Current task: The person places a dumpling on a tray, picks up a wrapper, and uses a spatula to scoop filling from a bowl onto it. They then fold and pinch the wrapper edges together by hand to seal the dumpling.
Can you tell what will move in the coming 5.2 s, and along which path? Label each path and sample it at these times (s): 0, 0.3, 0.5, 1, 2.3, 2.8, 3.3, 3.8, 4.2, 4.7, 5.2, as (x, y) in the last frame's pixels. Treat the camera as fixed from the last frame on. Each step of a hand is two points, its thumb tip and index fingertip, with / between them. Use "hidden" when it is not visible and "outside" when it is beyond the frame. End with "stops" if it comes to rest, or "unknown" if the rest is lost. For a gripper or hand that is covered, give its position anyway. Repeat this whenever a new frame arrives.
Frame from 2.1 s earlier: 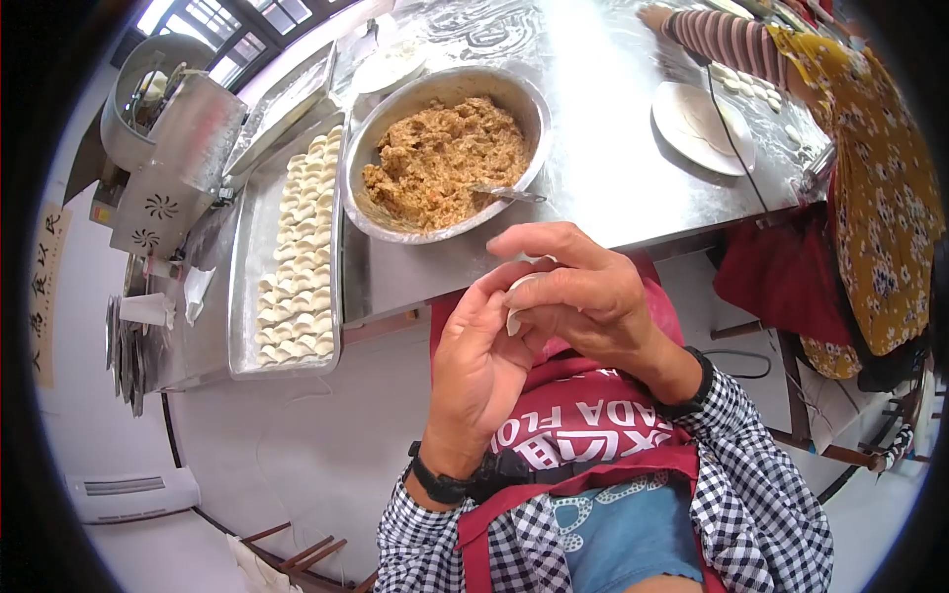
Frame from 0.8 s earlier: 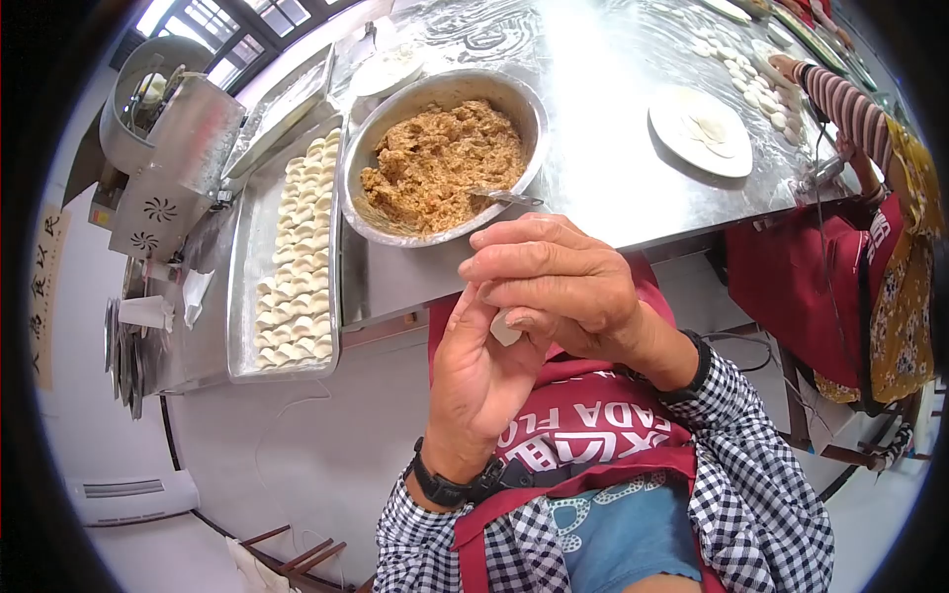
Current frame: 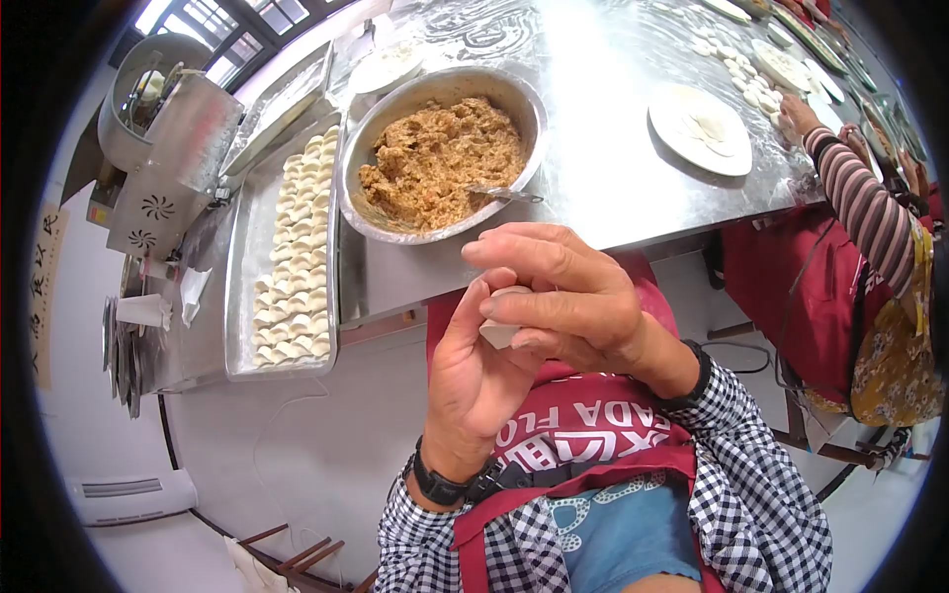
pleated white dumpling: (506, 317) (514, 318) (509, 315) (522, 314) (543, 330) (545, 324) (547, 318) (537, 309) (528, 316) (525, 310) (526, 306)
left hand: (469, 284)/(504, 257) (470, 286)/(505, 261) (457, 283)/(514, 262) (472, 273)/(543, 267) (512, 274)/(557, 263) (512, 275)/(561, 271) (492, 268)/(560, 276) (484, 260)/(558, 258) (468, 261)/(545, 249) (455, 262)/(523, 245) (465, 266)/(522, 245)
right hand: (512, 349)/(506, 301) (510, 336)/(508, 306) (513, 339)/(506, 313) (526, 328)/(524, 317) (539, 344)/(535, 328) (543, 354)/(529, 332) (541, 340)/(525, 320) (544, 324)/(537, 300) (528, 313)/(529, 286) (524, 320)/(527, 279) (524, 321)/(527, 271)

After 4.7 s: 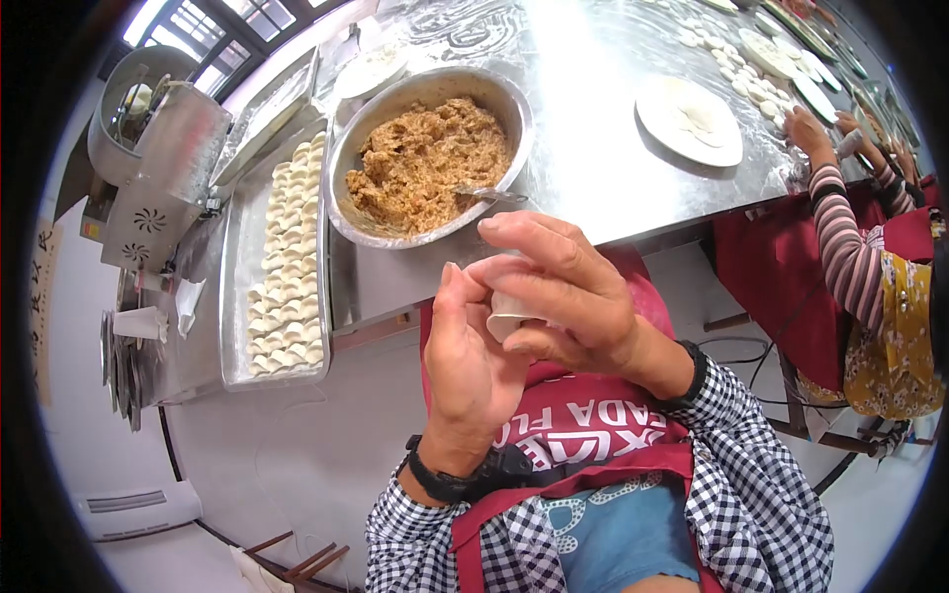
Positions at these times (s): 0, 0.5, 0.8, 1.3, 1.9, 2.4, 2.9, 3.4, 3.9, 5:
pleated white dumpling: (510, 314) (512, 310) (501, 315) (521, 317) (529, 330) (390, 316) (297, 305) (241, 297) (245, 270) (256, 274)
left hand: (438, 268)/(506, 247) (449, 271)/(506, 247) (451, 268)/(494, 254) (440, 278)/(511, 264) (499, 271)/(556, 265) (509, 277)/(567, 273) (512, 290)/(560, 283) (243, 301)/(247, 283) (245, 274)/(251, 263) (250, 277)/(258, 264)
right hand: (509, 325)/(510, 283) (509, 325)/(511, 274) (498, 332)/(496, 273) (504, 346)/(510, 270) (539, 346)/(524, 317) (538, 353)/(531, 336) (536, 351)/(530, 338) (506, 336)/(496, 320) (496, 317)/(489, 308) (496, 310)/(492, 303)

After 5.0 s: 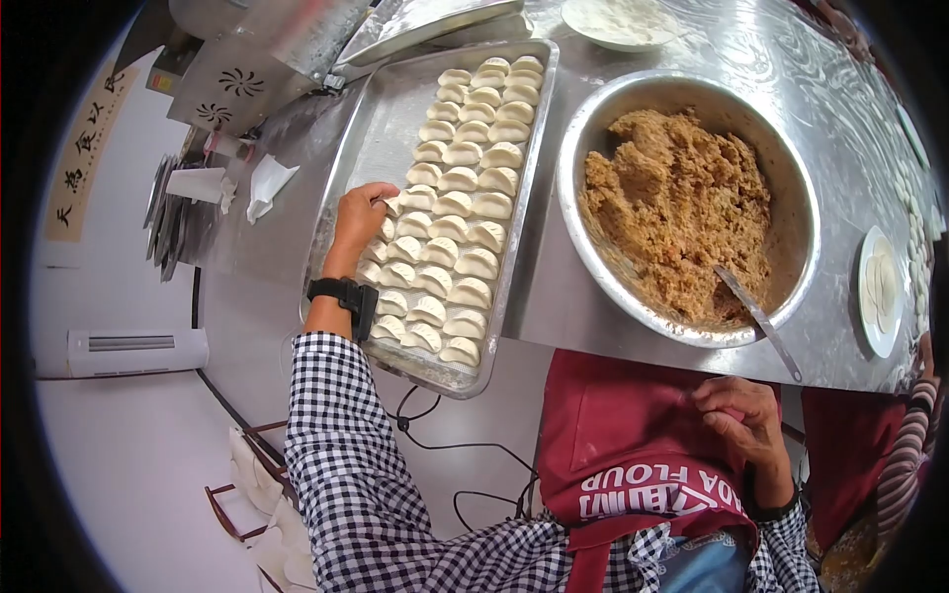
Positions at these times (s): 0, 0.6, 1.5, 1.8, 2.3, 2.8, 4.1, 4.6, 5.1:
round dumpling wrapper: hidden hidden hidden hidden hidden (919, 310) (904, 332) (809, 350) (724, 381)
left hand: (379, 205)/(393, 191) (374, 237)/(380, 226) (387, 237)/(389, 233) (388, 212)/(386, 200) (411, 193)/(413, 186) (406, 186)/(405, 183) (806, 429)/(812, 396) (771, 336)/(780, 299) (710, 375)/(713, 345)
right hand: (706, 419)/(705, 409) (712, 416)/(712, 405) (707, 416)/(707, 407) (705, 418)/(704, 409) (717, 419)/(716, 412) (840, 426)/(839, 418) (905, 306)/(901, 296) (821, 397)/(856, 361) (783, 354)/(788, 344)

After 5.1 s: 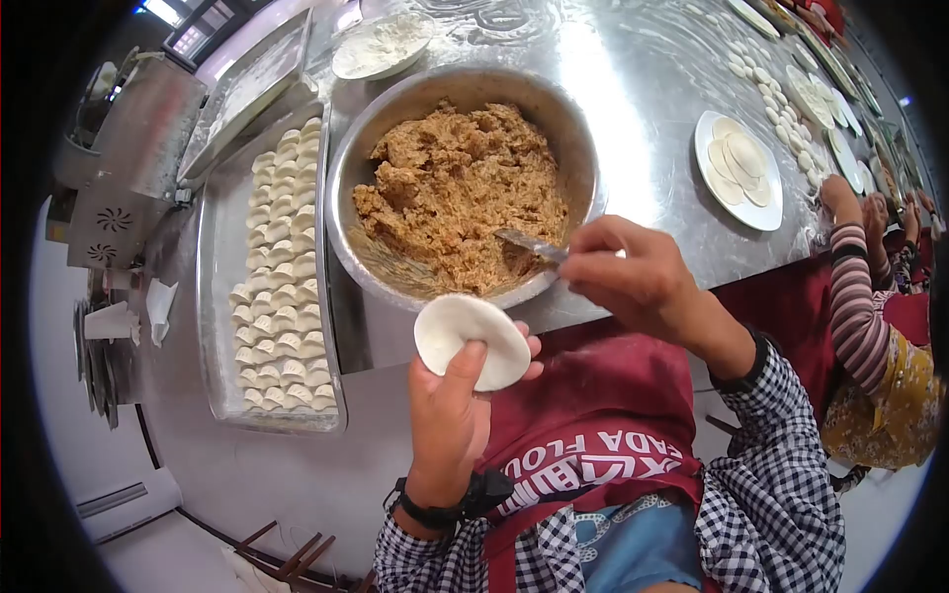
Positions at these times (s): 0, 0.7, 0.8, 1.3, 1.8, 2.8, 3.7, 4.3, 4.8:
round dumpling wrapper: (472, 342) (447, 372) (445, 367) (449, 360) (434, 354) (445, 352) (457, 353) (456, 348) (454, 345)
metal filling spatula: (537, 248) (529, 250) (532, 252) (516, 299) (521, 301) (531, 304) (534, 277) (539, 260) (540, 272)
left hand: (477, 341)/(485, 310) (435, 368)/(444, 347) (431, 367)/(436, 345) (405, 352)/(436, 327) (397, 349)/(425, 322) (406, 344)/(435, 317) (422, 345)/(448, 320) (419, 341)/(445, 316) (417, 338)/(444, 312)
right hand: (584, 284)/(574, 271) (531, 244)/(524, 240) (525, 245)/(518, 242) (549, 253)/(535, 266) (570, 306)/(556, 298) (568, 297)/(546, 289) (578, 276)/(560, 261) (574, 256)/(559, 246) (576, 261)/(558, 256)

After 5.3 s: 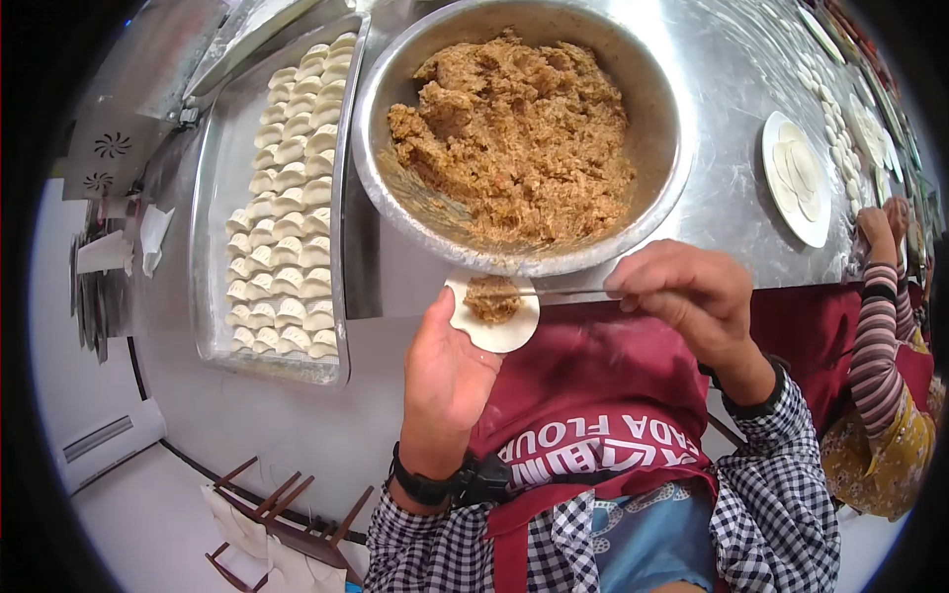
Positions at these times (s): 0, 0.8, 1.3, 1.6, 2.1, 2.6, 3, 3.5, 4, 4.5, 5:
round dumpling wrapper: (492, 308) (498, 329) (601, 375) (637, 411) (638, 396) (645, 409) (664, 442) (657, 441) (662, 448) stops
metal filling spatula: (571, 292) (622, 205) (654, 210) stops
left hand: (442, 290)/(478, 263) (450, 316)/(480, 286) (554, 353)/(589, 312) (655, 428)/(656, 356) (651, 420)/(647, 364) (664, 414)/(651, 362) (678, 451)/(671, 384) (680, 450)/(659, 378) (669, 459)/(672, 398) (671, 464)/(657, 379) (679, 466)/(669, 381)
right hand: (648, 293)/(631, 277) (675, 231)/(672, 221) (643, 391)/(657, 390) (656, 418)/(677, 410) (667, 393)/(687, 373) (669, 400)/(700, 394) (679, 433)/(722, 415) (678, 437)/(704, 429) (676, 444)/(699, 439) (671, 456)/(692, 448) (668, 459)/(689, 444)

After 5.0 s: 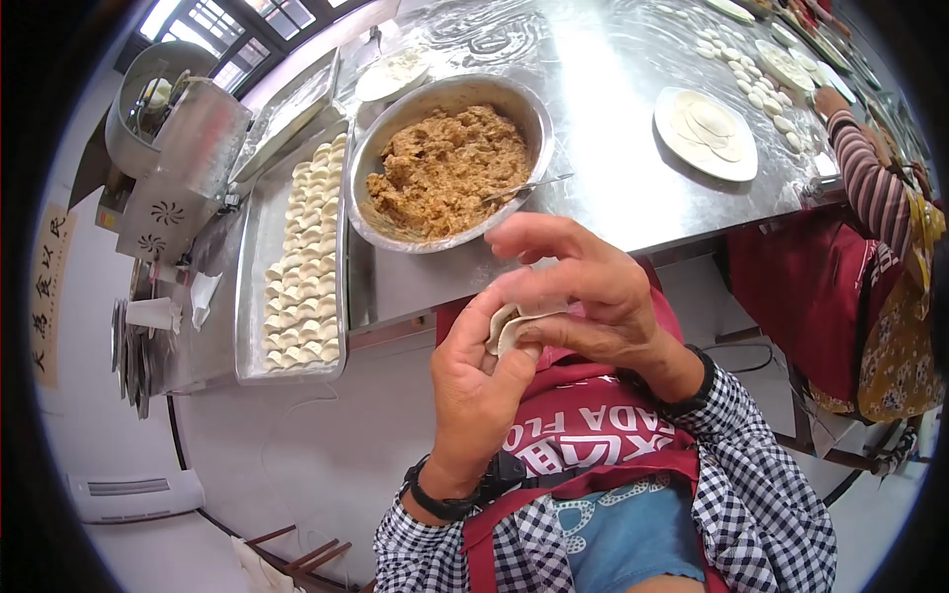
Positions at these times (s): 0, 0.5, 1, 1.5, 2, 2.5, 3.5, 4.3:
round dumpling wrapper: (513, 326) (506, 319) (510, 323) (508, 318) (510, 307) (500, 323) stops
left hand: (541, 339)/(516, 271) (525, 328)/(510, 270) (534, 328)/(512, 265) (529, 326)/(514, 273) (518, 318)/(510, 265) (530, 319)/(510, 267) (529, 313)/(502, 264) (523, 315)/(500, 269)

